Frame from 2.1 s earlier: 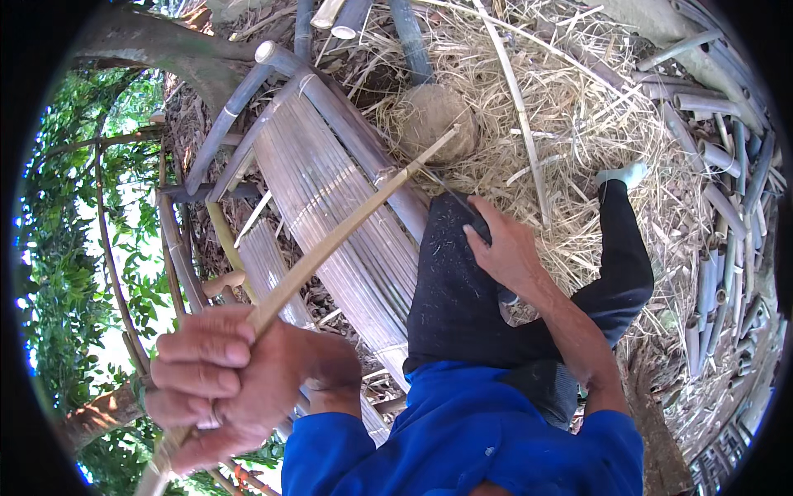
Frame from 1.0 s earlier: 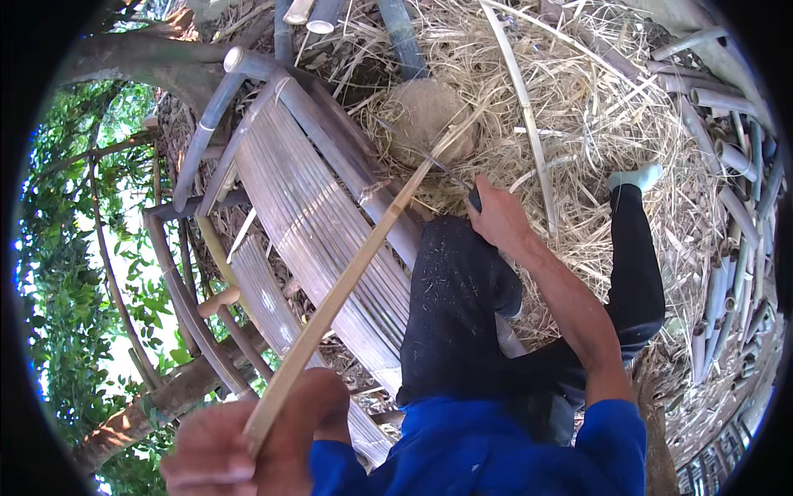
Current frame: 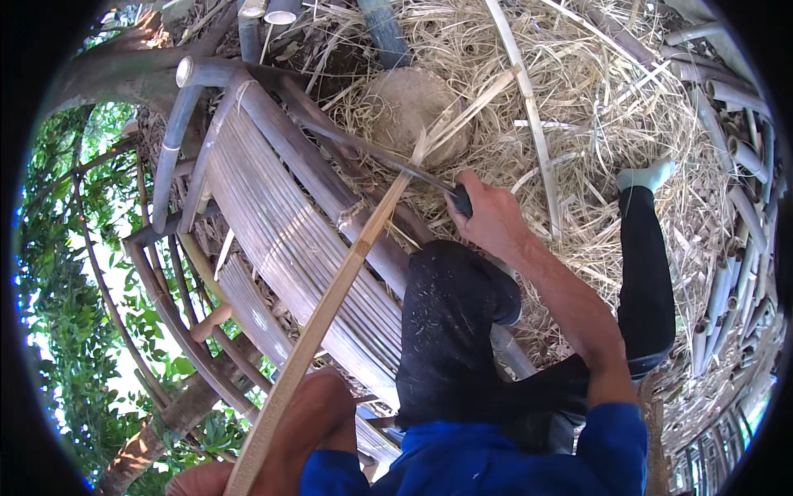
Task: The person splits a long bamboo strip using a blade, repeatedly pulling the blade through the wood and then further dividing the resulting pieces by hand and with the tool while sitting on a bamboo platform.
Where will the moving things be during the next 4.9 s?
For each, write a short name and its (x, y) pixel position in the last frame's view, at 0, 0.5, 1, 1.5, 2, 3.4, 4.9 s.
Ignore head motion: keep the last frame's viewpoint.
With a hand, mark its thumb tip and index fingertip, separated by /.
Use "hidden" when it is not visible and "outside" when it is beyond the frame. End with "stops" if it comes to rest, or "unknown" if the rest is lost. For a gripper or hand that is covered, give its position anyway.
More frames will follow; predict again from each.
long bamboo strip: (337, 291) (345, 251) (364, 251) (365, 258) (309, 260) (297, 245) hidden
machete with black handle: (396, 164) (352, 229) (426, 134) (438, 116) (425, 137) (409, 139) (405, 113)
left hand: outside (174, 439)/(181, 430) (170, 406)/(178, 393) (164, 396)/(171, 380) (157, 381)/(162, 366) (146, 387)/(150, 369) unknown
right hand: (449, 205)/(459, 184) (440, 211)/(447, 194) (460, 176)/(470, 166) (462, 163)/(477, 152) (446, 163)/(460, 149) (428, 174)/(441, 156) (451, 190)/(458, 172)

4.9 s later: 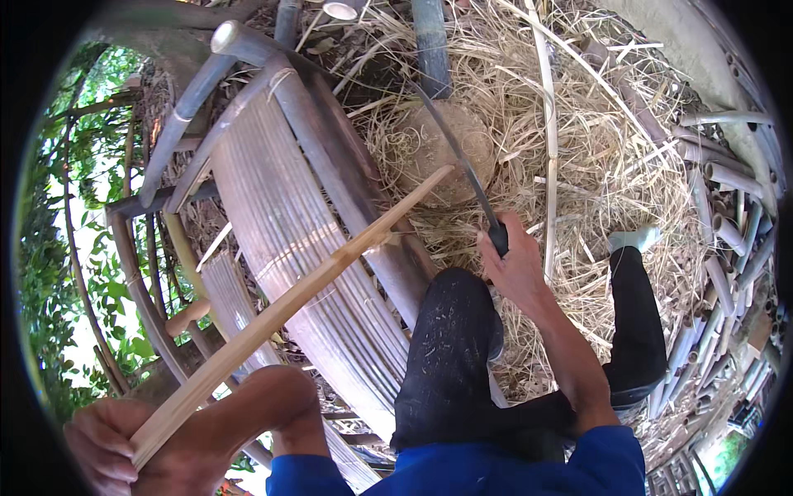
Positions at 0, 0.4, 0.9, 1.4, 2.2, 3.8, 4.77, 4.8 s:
long bamboo strip: hidden (298, 453) outside (365, 480) (361, 464) (342, 446) (374, 457) (373, 453)
machete with black handle: (458, 154) (460, 228) (394, 315) (298, 434) (400, 288) (423, 292) (376, 355) (334, 379)
right hand: (486, 237)/(495, 222) (487, 297)/(499, 285) (451, 417)/(454, 404) (428, 453)/(430, 446) (459, 351)/(464, 343) (467, 337)/(481, 331) (458, 378)/(459, 368) (456, 376)/(458, 367)

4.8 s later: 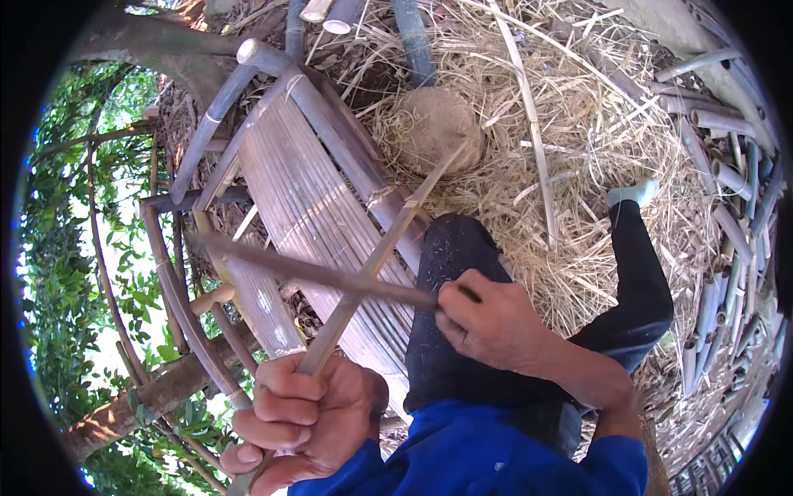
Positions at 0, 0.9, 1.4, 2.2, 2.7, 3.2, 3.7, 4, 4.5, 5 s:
long bamboo strip: (354, 295) (360, 248) (333, 260) (354, 258) (353, 246) (348, 258) (365, 264) (363, 255) (373, 220) outside
machete with black handle: (337, 280) (482, 168) (458, 170) (401, 178) (483, 168) (438, 194) (352, 247) (436, 199) (500, 162) (600, 122)
left hand: outside/(267, 456) (213, 477)/(231, 443) (198, 464)/(164, 408) (221, 470)/(206, 426) (197, 457)/(195, 422) (210, 479)/(211, 433) (235, 494)/(234, 444) (229, 487)/(231, 437) (174, 452)/(175, 401) (346, 3)/outside
right hand: (453, 279)/(452, 267) (496, 193)/(497, 181) (474, 236)/(480, 223) (463, 227)/(467, 218) (512, 202)/(513, 190) (484, 229)/(491, 220) (451, 257)/(455, 250) (486, 234)/(492, 228) (515, 195)/(519, 189) (605, 178)/(612, 189)

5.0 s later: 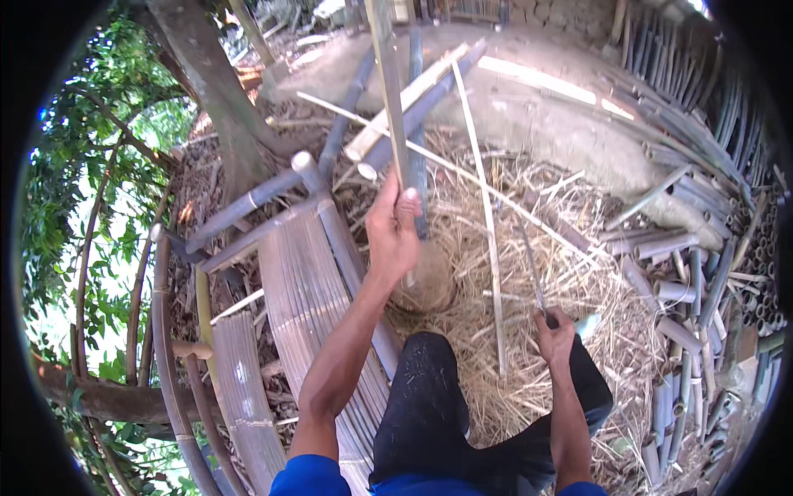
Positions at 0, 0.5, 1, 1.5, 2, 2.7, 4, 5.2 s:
long bamboo strip: (395, 118) (486, 245) (509, 327) (512, 335) (512, 350) (518, 371) (478, 366) (491, 386)
machete with black handle: (535, 273) (588, 287) (488, 344) (485, 349) (539, 314) (579, 288) (490, 359) (586, 310)
left hand: (407, 193)/(399, 163) (455, 334)/(455, 308) (486, 386)/(493, 366) (469, 419)/(473, 402) (450, 437)/(458, 429) (450, 458)/(460, 445) (458, 421)/(465, 401) (404, 444)/(415, 426)
right hand: (537, 311)/(543, 319) (574, 336)/(575, 344) (505, 388)/(532, 377) (512, 382)/(534, 375) (553, 352)/(563, 354) (588, 318)/(597, 335) (514, 389)/(529, 393) (559, 323)/(553, 340)

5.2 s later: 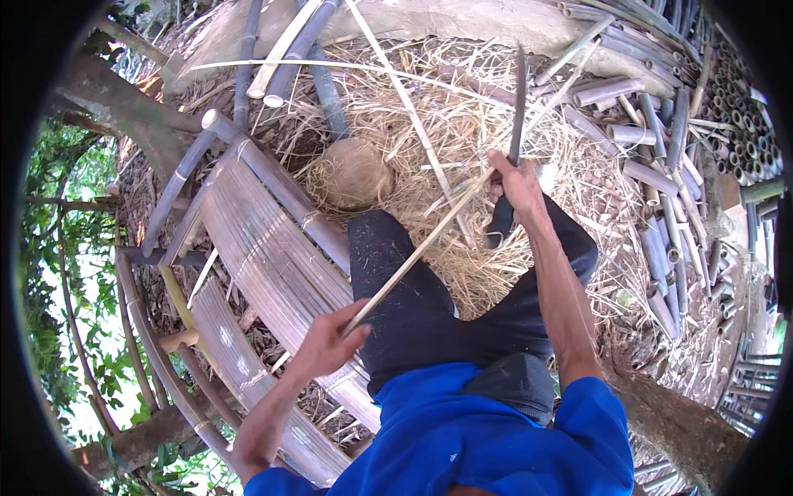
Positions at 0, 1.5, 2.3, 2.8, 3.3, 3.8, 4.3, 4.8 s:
long bamboo strip: (436, 233) (300, 282) (323, 363) (332, 355) (340, 337) (328, 310) (313, 334) (340, 357)
machete with black handle: (517, 130) (404, 220) (324, 287) (376, 239) (393, 237) (400, 214) (454, 189) (293, 381)
left hand: (367, 326)/(373, 305) (118, 469)/(150, 452) outside outside outside (193, 493)/(223, 478) outside outside
right hand: (491, 151)/(492, 172) (438, 274)/(433, 253) (429, 336)/(429, 319) (437, 315)/(437, 305) (443, 302)/(441, 293) (449, 249)/(446, 242) (477, 241)/(483, 233) (413, 365)/(415, 355)

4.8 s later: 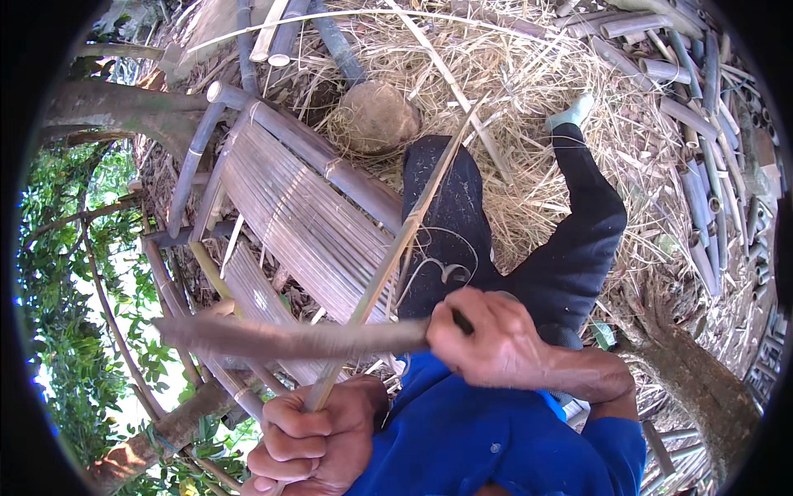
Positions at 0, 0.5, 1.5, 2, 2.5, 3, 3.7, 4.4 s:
long bamboo strip: (362, 310) (372, 292) (354, 261) (413, 295) (416, 267) (403, 247) (404, 221) (424, 229)
machete with black handle: (316, 340) (407, 232) (473, 114) (355, 249) (406, 175) (323, 279) (463, 128) (332, 271)
left hand: outside/(290, 484) outside/(295, 475) outside/(255, 476) outside/(350, 483) outside/(354, 467) outside/(330, 486) outside/(300, 453) outside/(359, 412)
right hand: (447, 315)/(450, 304) (471, 261)/(474, 255) (505, 161)/(511, 152) (479, 281)/(486, 269) (504, 245)/(505, 234) (472, 272)/(475, 262) (501, 167)/(504, 156) (480, 278)/(491, 268)

